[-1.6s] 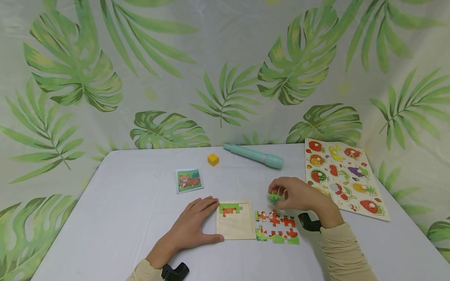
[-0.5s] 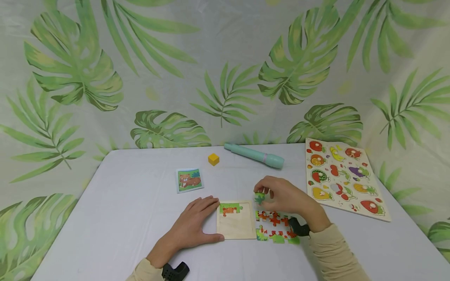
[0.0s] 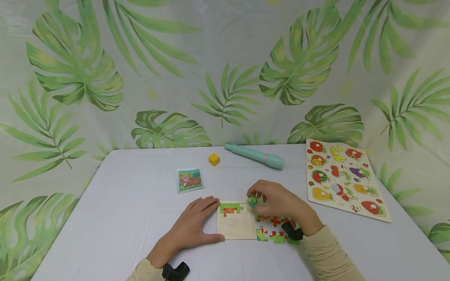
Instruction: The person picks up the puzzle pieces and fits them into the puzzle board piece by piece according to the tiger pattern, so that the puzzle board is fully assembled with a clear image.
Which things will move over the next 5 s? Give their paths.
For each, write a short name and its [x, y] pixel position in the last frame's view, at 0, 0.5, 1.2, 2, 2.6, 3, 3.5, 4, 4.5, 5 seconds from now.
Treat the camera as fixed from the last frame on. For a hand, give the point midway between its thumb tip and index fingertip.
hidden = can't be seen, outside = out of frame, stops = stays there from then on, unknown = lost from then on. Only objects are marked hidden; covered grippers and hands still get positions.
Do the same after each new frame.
green palm tree puzzle piece: [252, 201] [247, 206] stops
right hand: [255, 201] [250, 205] [248, 208] [247, 208] [245, 206] [249, 203] [257, 207] [262, 211] [263, 213] [263, 215]

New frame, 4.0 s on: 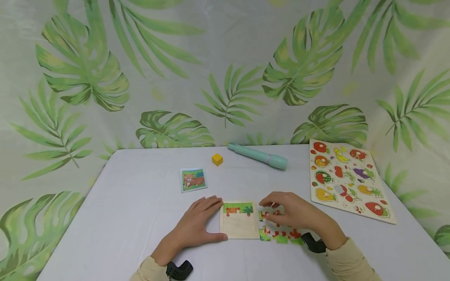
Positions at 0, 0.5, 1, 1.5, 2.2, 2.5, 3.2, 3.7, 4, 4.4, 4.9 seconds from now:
tiger cheek puzzle piece with green edge: [264, 215] [264, 215] [264, 215] [265, 216] [265, 216] [265, 216] [265, 215] [260, 212] [258, 210] [252, 208] [246, 208]
right hand: [265, 211] [266, 213] [266, 215] [266, 216] [266, 217] [266, 217] [266, 217] [261, 213] [259, 211] [254, 208] [246, 208]

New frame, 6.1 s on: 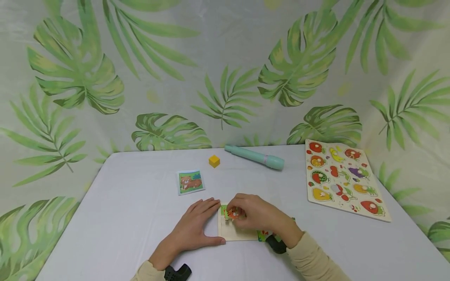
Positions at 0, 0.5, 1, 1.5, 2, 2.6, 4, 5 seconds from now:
right hand: [235, 215] [232, 217] [231, 219] [230, 220] [229, 220] [230, 218] [243, 212] [258, 208]

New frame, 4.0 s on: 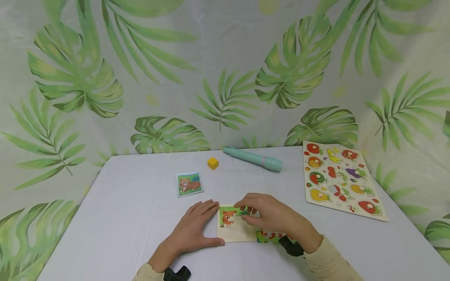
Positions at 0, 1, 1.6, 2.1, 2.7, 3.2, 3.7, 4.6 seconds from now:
right hand: [241, 213] [256, 209] [265, 210] [271, 212] [274, 217] stops

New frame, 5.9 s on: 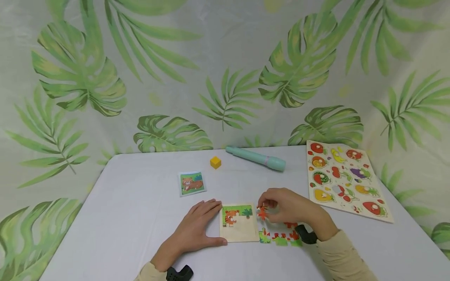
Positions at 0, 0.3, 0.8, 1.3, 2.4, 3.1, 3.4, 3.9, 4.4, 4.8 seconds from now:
orange tiger center puzzle piece: [263, 213] [257, 213] [248, 216] [241, 219] [238, 222] stops
right hand: [267, 211] [261, 211] [252, 215] [246, 217] [243, 222] [242, 220] [245, 220] [254, 221] [266, 219] [274, 219]

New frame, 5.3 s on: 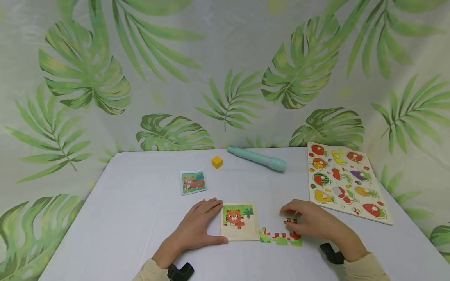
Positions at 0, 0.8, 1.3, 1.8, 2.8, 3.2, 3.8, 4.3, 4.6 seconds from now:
orange tiger back puzzle piece: [290, 222] [290, 222] [291, 223] [290, 221] [278, 215] [270, 214] [259, 213] [252, 217] [250, 221]
right hand: [284, 218] [294, 221] [294, 222] [292, 221] [281, 215] [274, 213] [262, 213] [254, 216] [252, 219]

